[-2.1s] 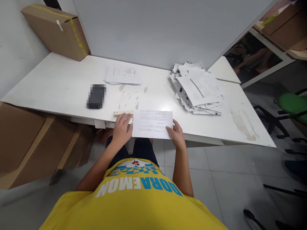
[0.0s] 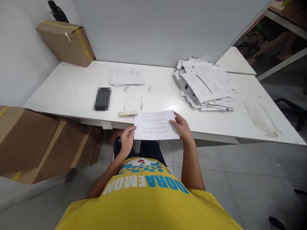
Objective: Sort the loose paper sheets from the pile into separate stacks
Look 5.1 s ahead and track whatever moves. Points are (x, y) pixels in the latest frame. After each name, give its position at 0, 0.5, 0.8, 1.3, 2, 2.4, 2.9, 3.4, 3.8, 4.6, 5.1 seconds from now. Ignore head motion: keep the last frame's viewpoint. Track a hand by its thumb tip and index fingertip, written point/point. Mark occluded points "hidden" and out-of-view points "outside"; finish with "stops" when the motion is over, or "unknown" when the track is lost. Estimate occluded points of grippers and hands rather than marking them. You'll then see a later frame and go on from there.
white sheets with printed paragraphs: (155, 125) (147, 118) (146, 117) (147, 117) (150, 118) (149, 119) (149, 117) (207, 72) (210, 80) stops
white sheets with short text columns: (128, 76) (128, 76) (128, 76) (128, 76) (128, 76) (128, 76) (128, 76) (128, 76) (128, 76) (129, 81) (156, 107)
left hand: (133, 131)/(136, 128) (131, 126)/(130, 121) (130, 125)/(132, 122) (131, 124)/(132, 118) (137, 120)/(137, 109) (137, 121)/(138, 111) (133, 118)/(136, 111) (135, 119)/(136, 111) (135, 120)/(136, 111) (136, 122)/(138, 115) (149, 139)/(155, 136)
right hand: (170, 119)/(171, 111) (167, 122)/(167, 114) (164, 124)/(163, 117) (159, 127)/(161, 118) (161, 125)/(162, 118) (161, 124)/(161, 119) (165, 129)/(157, 119) (207, 90)/(210, 82) (149, 88)/(151, 80) (147, 81)/(145, 82) (178, 110)/(175, 109)

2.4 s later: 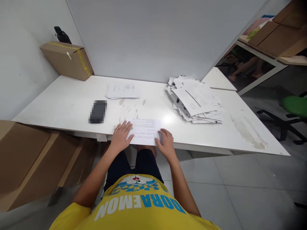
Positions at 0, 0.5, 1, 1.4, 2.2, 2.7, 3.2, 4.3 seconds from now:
white sheets with printed paragraphs: (145, 132) (145, 130) (196, 90) (199, 96) stops
white sheets with short text columns: (123, 90) (123, 90) (123, 90) (123, 90) (126, 95) (152, 120) (166, 137) (166, 125)
left hand: (133, 134)/(134, 124) (129, 131)/(132, 124) (131, 132)/(132, 124) (131, 132)/(132, 124) (132, 135)/(134, 128) (146, 152)/(151, 150) (148, 142)/(148, 144) (148, 132)/(145, 125)
right hand: (156, 137)/(157, 132) (161, 142)/(152, 132) (197, 105)/(199, 98) (144, 101)/(146, 94) (142, 95)/(141, 96) (172, 124)/(170, 122) (183, 150)/(183, 145) (183, 132)/(181, 129)

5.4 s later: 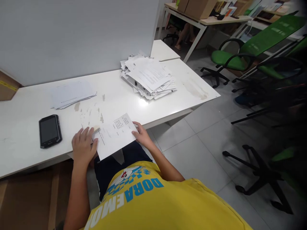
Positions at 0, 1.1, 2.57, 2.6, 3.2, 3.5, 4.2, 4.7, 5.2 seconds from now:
white sheets with short text columns: (115, 135) (122, 129) hidden hidden (151, 79) stops
mostly blank white sheets: (73, 93) (73, 93) (73, 93) (73, 93) (73, 93) (71, 100) (67, 101) (68, 101) (69, 104)
cream stapler: (86, 136) (92, 132) (92, 133) (92, 134) (94, 140) (94, 141) stops
left hand: (95, 138)/(93, 128) (97, 133)/(95, 124) (96, 135)/(92, 127) (96, 135)/(93, 127) (98, 139)/(94, 133) stops
right hand: (132, 132)/(132, 123) (138, 128)/(138, 120) unknown

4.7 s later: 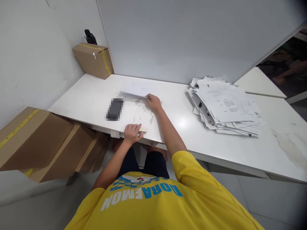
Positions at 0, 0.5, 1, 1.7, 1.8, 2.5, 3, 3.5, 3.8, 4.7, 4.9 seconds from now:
mostly blank white sheets: (137, 90) (136, 93) (170, 134) (182, 143) (184, 144) (190, 123) (192, 121) (169, 141) (169, 141) (164, 144) (164, 144)
cream stapler: (137, 131) (137, 131) (138, 125) stops
left hand: (142, 132)/(142, 125) (142, 132)/(142, 125) (150, 153)/(152, 145) (174, 154)/(170, 152) (173, 155)/(168, 149) (170, 119)/(162, 109) (168, 119)/(164, 111) (141, 128)/(146, 122) stops
right hand: (147, 99)/(145, 98) (149, 97)/(147, 97) (181, 148)/(178, 145) (193, 153)/(198, 150) (198, 153)/(204, 149) (206, 126)/(203, 125) (201, 129)/(199, 127) (184, 145)/(182, 141) (184, 145)/(184, 141) (182, 147)/(180, 143) (182, 146)/(180, 142)

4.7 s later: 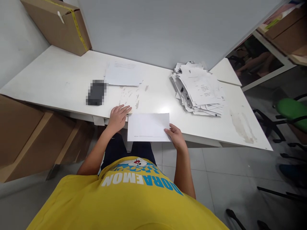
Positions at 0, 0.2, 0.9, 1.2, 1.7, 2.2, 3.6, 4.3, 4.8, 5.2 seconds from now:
mostly blank white sheets: (149, 127) (149, 127) (149, 125) (170, 108) (200, 86) (201, 86) (202, 88) stops
white sheet with dark printed bar: hidden hidden hidden hidden hidden hidden (124, 77) (163, 95) (166, 118) (159, 119)
white sheets with faint text: hidden hidden hidden hidden hidden hidden hidden (126, 77) (130, 79) (128, 84)
left hand: (125, 115)/(132, 108) (125, 116)/(132, 109) (125, 118)/(133, 111) (124, 116)/(132, 110) (125, 115)/(132, 109) (124, 114)/(131, 109) (125, 118)/(131, 112) (129, 98)/(134, 91) (131, 92)/(133, 92) (131, 96)/(131, 96)
right hand: (164, 129)/(163, 126) (164, 128)/(163, 125) (164, 126)/(163, 123) (182, 117)/(184, 115) (207, 99)/(207, 98) (208, 95)/(211, 95) (140, 88)/(138, 89) (173, 106)/(174, 104) (168, 134)/(170, 134) (160, 132)/(157, 131)

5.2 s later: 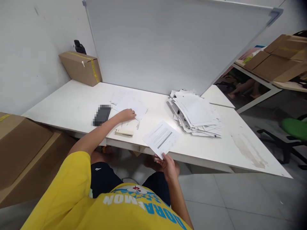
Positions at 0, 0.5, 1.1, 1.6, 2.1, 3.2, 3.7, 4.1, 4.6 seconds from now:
white sheet with dark printed bar: (161, 139) (157, 140) (157, 153) hidden hidden hidden hidden hidden hidden
white sheets with faint text: (132, 107) (144, 118) (160, 136) (160, 143) (156, 144) (174, 133) (171, 136) stops
left hand: (134, 118)/(135, 118) (142, 114)/(150, 112) (158, 124)/(163, 114) (156, 133)/(161, 127) (149, 157)/(151, 155) (156, 139)/(155, 136) (155, 141)/(154, 138) (154, 141)/(154, 139) (153, 141)/(154, 141)
right hand: (162, 153)/(160, 152) (157, 154)/(153, 154) (174, 154)/(165, 152) (161, 153)/(159, 150) (160, 156)/(159, 153) (184, 141)/(186, 138) (185, 140)/(188, 139) (182, 140)/(184, 138) (179, 141)/(183, 142)

